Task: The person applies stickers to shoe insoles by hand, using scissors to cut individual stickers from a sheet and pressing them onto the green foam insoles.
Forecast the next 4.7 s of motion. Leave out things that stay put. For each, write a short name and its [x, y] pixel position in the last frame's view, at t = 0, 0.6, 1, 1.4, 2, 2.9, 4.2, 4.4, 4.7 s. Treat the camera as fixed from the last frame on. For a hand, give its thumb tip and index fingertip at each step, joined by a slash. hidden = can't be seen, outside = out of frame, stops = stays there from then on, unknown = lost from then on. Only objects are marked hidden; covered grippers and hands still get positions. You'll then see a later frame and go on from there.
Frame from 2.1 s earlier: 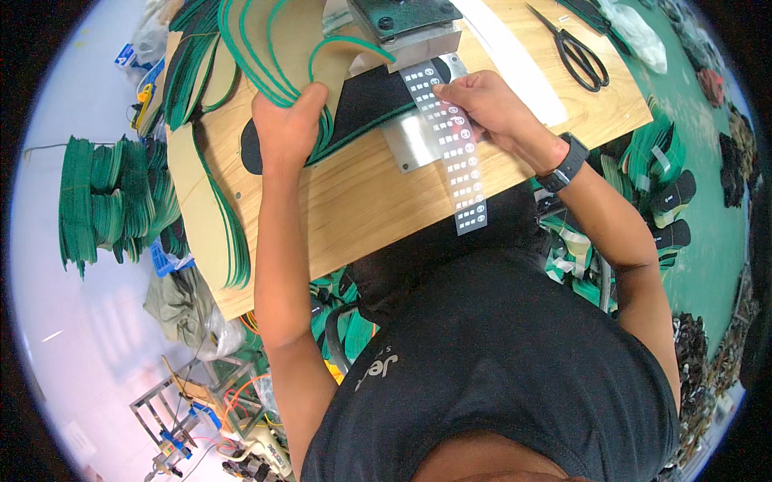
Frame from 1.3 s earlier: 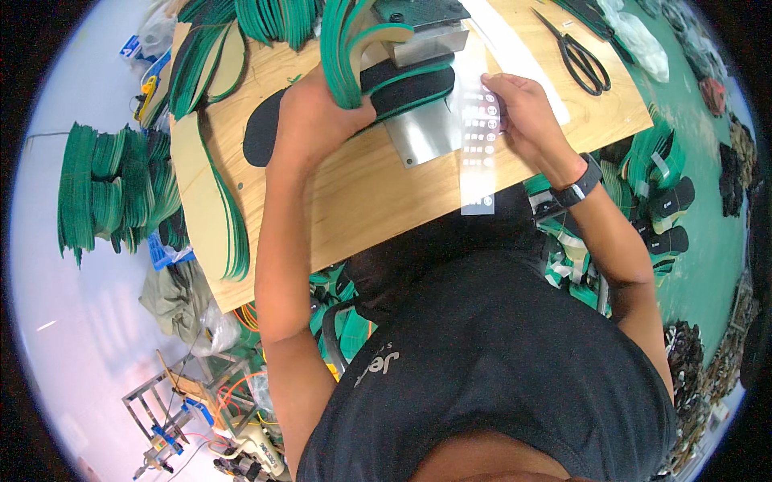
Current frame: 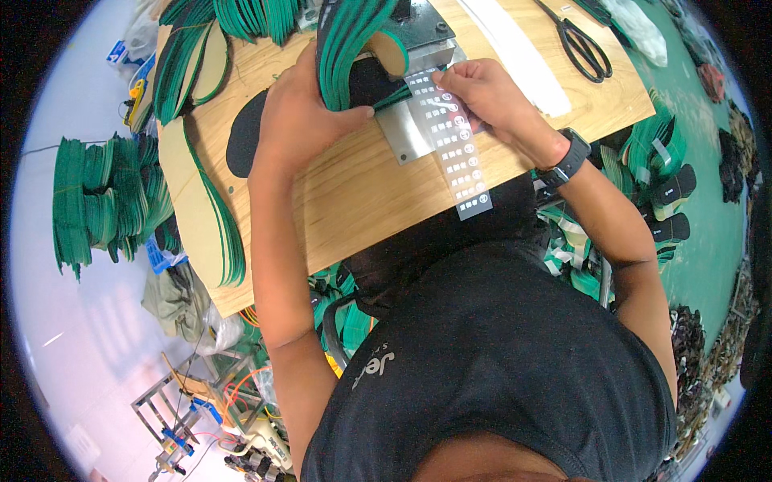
stack of black and green insoles: [338, 87] [323, 100] [317, 102] [322, 101] [335, 85] [306, 101] [334, 89] stops
clear logo sticker strip: [454, 142] [452, 121] [450, 128] [452, 131] [445, 133] [450, 117] [456, 116] [463, 105] [471, 98]
left hand: [360, 104]/[334, 48] [319, 77]/[309, 61] [294, 79]/[288, 63] [300, 83]/[292, 71] [358, 105]/[326, 51] [287, 83]/[273, 68] [354, 117]/[329, 66] [354, 114]/[325, 72] [346, 113]/[321, 85]
right hand: [432, 75]/[441, 99] [455, 67]/[458, 86] [435, 75]/[446, 95] [435, 76]/[447, 98] [435, 73]/[445, 97] [437, 76]/[448, 99] [438, 80]/[451, 105] [463, 74]/[464, 90] [481, 63]/[475, 76]

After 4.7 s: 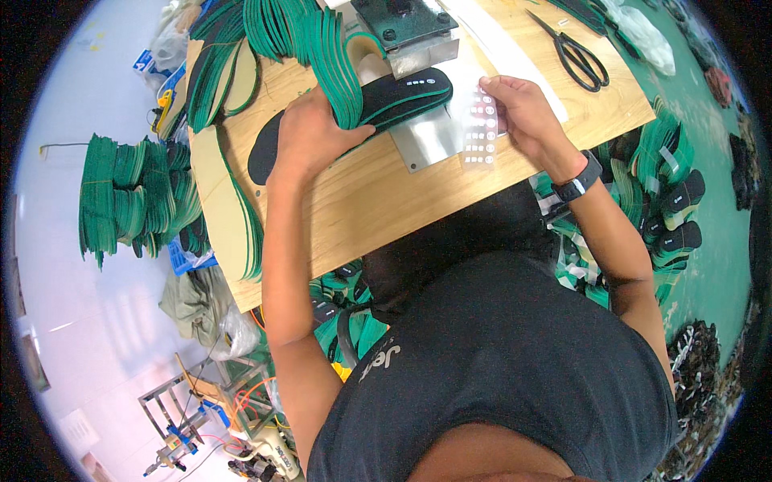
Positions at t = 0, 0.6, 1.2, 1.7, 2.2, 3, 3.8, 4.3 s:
stack of black and green insoles: [350, 104] [318, 118] [319, 120] [322, 121] [325, 117] [322, 111] [343, 118] [356, 146]
clear logo sticker strip: [479, 114] [455, 131] [458, 130] [458, 131] [456, 132] [472, 122] [526, 112] [526, 112]
left hand: [363, 127]/[340, 101] [297, 109]/[288, 100] [305, 106]/[297, 102] [310, 107]/[298, 105] [310, 110]/[296, 101] [320, 124]/[304, 113] [326, 155]/[312, 104] [354, 170]/[328, 123]
right hand: [482, 80]/[477, 92] [443, 97]/[458, 115] [445, 95]/[464, 114] [445, 97]/[468, 116] [443, 99]/[466, 118] [458, 83]/[469, 102] [567, 43]/[570, 40] [411, 202]/[368, 125]

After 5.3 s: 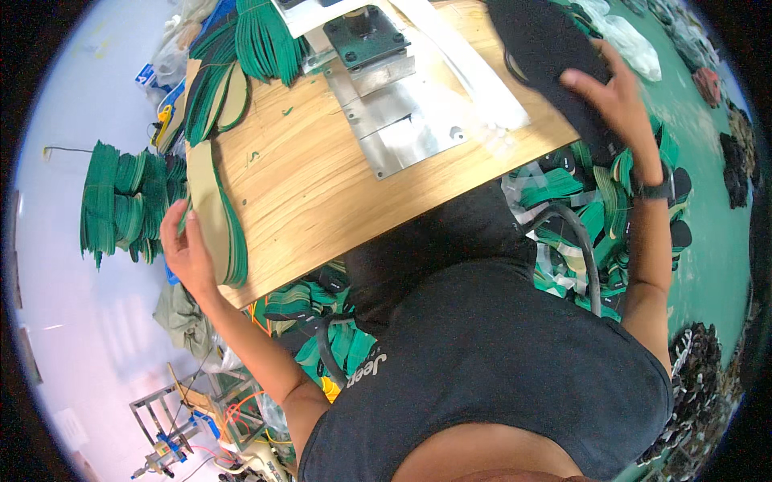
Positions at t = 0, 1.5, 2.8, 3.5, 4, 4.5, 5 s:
stack of insoles with tan undersides: [216, 214] [241, 227] [319, 253] [303, 219] [318, 215] [335, 192] [344, 184]
left hand: [190, 214]/[183, 203] [226, 236]/[216, 225] [321, 304]/[291, 235] [298, 254]/[282, 206] [298, 249]/[262, 175] [307, 240]/[273, 195] [308, 233]/[264, 193]
right hand: [568, 74]/[575, 47] [519, 57]/[527, 34] [421, 354]/[452, 313] [328, 200]/[308, 169] [385, 209]/[334, 153] [415, 178]/[389, 133] [413, 183]/[403, 126]

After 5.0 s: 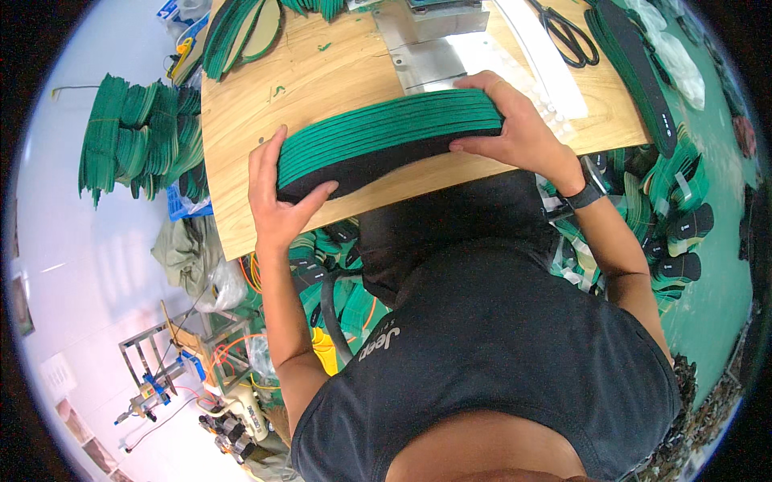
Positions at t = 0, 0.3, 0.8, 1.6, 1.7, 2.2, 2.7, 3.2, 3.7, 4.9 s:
stack of insoles with tan undersides: [386, 135] [382, 133] [389, 133] [386, 133] [386, 131] [384, 132] [385, 132] [385, 131] [384, 132] [368, 70]
left hand: [331, 183]/[287, 132] [323, 178]/[275, 131] [292, 188]/[263, 131] [323, 207]/[286, 140] [323, 207]/[285, 140] [318, 209]/[284, 143] [321, 207]/[286, 139] [328, 210]/[271, 126] [324, 205]/[262, 128] [313, 124]/[269, 68]
right hand: [458, 147]/[460, 84] [457, 139]/[460, 85] [483, 141]/[490, 71] [475, 144]/[472, 81] [474, 142]/[471, 78] [477, 147]/[469, 79] [477, 144]/[474, 76] [473, 154]/[489, 58] [476, 146]/[478, 86] [456, 69]/[473, 22]

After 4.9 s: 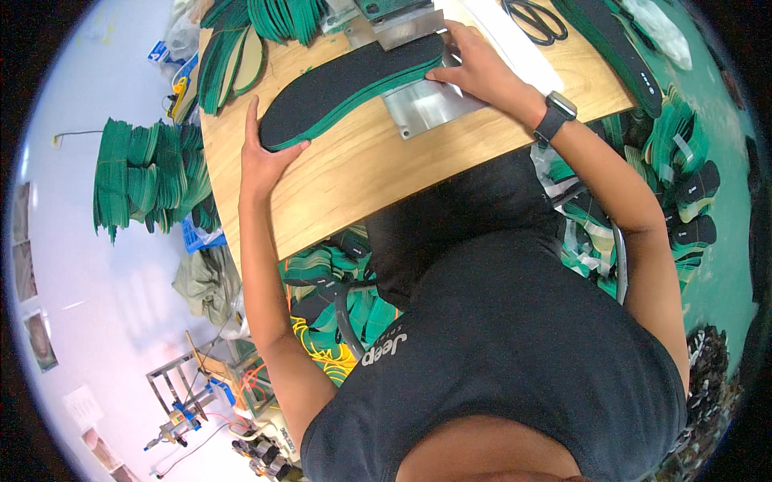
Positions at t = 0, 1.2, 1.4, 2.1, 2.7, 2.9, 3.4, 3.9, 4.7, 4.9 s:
clear logo sticker strip: [503, 82] [503, 82] [503, 82] [493, 79] [469, 139] [451, 133] [489, 115] [436, 106] [451, 132] [447, 132]
black scissors: [528, 14] [528, 14] [528, 14] [528, 14] [527, 11] [565, 21] [544, 50] [537, 149] [515, 145] [514, 147]
left hand: [308, 144]/[259, 98] [310, 149]/[260, 95] [276, 160]/[231, 125] [459, 90]/[467, 104] [451, 112]/[452, 98] [440, 96]/[442, 87] [478, 109]/[479, 105] [432, 95]/[442, 96] [453, 110]/[454, 119] [445, 112]/[449, 117]
right hand: [431, 71]/[438, 23] [445, 59]/[440, 24] [472, 50]/[467, 17] [506, 110]/[514, 105] [541, 15]/[558, 20] [562, 26]/[560, 31] [510, 68]/[515, 59] [538, 192]/[534, 164] [526, 186]/[516, 166] [520, 187]/[522, 172]

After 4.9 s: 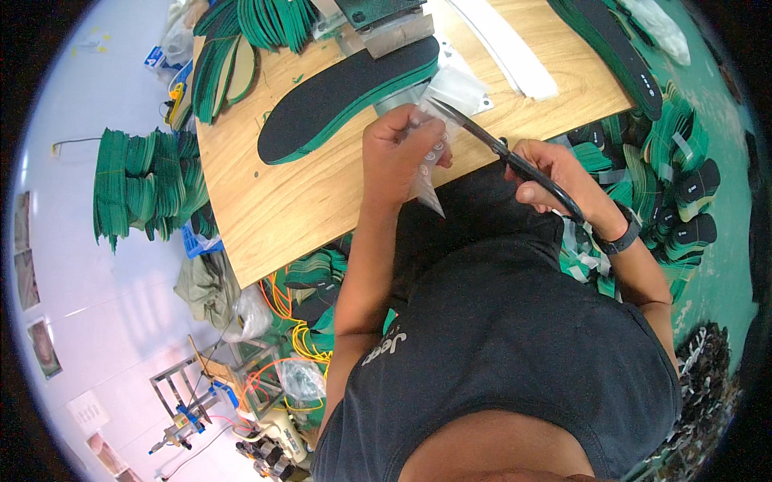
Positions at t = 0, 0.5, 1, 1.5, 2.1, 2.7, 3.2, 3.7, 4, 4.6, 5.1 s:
clear logo sticker strip: [432, 147] [433, 152] [433, 165] [438, 171] [439, 183] [531, 206] [443, 178] [472, 130] [443, 99] stops
black scissors: [507, 154] [505, 162] [503, 171] [504, 175] [498, 186] [559, 44] [545, 32] stops
left hand: [436, 120]/[440, 125] [433, 123]/[445, 127] [434, 134]/[439, 140] [441, 138]/[443, 147] [445, 155]/[449, 160] [519, 198]/[522, 191] [408, 131]/[442, 117] [348, 75]/[331, 52] [381, 92]/[351, 55] [377, 96]/[351, 60] [380, 98]/[354, 59]
right hand: [512, 195]/[516, 178] [508, 206]/[526, 182] [506, 215]/[518, 183] [503, 220]/[522, 192] [502, 235]/[509, 202] [565, 51]/[571, 36] [474, 140]/[469, 117] [461, 93]/[459, 111] [428, 69]/[428, 82] stops

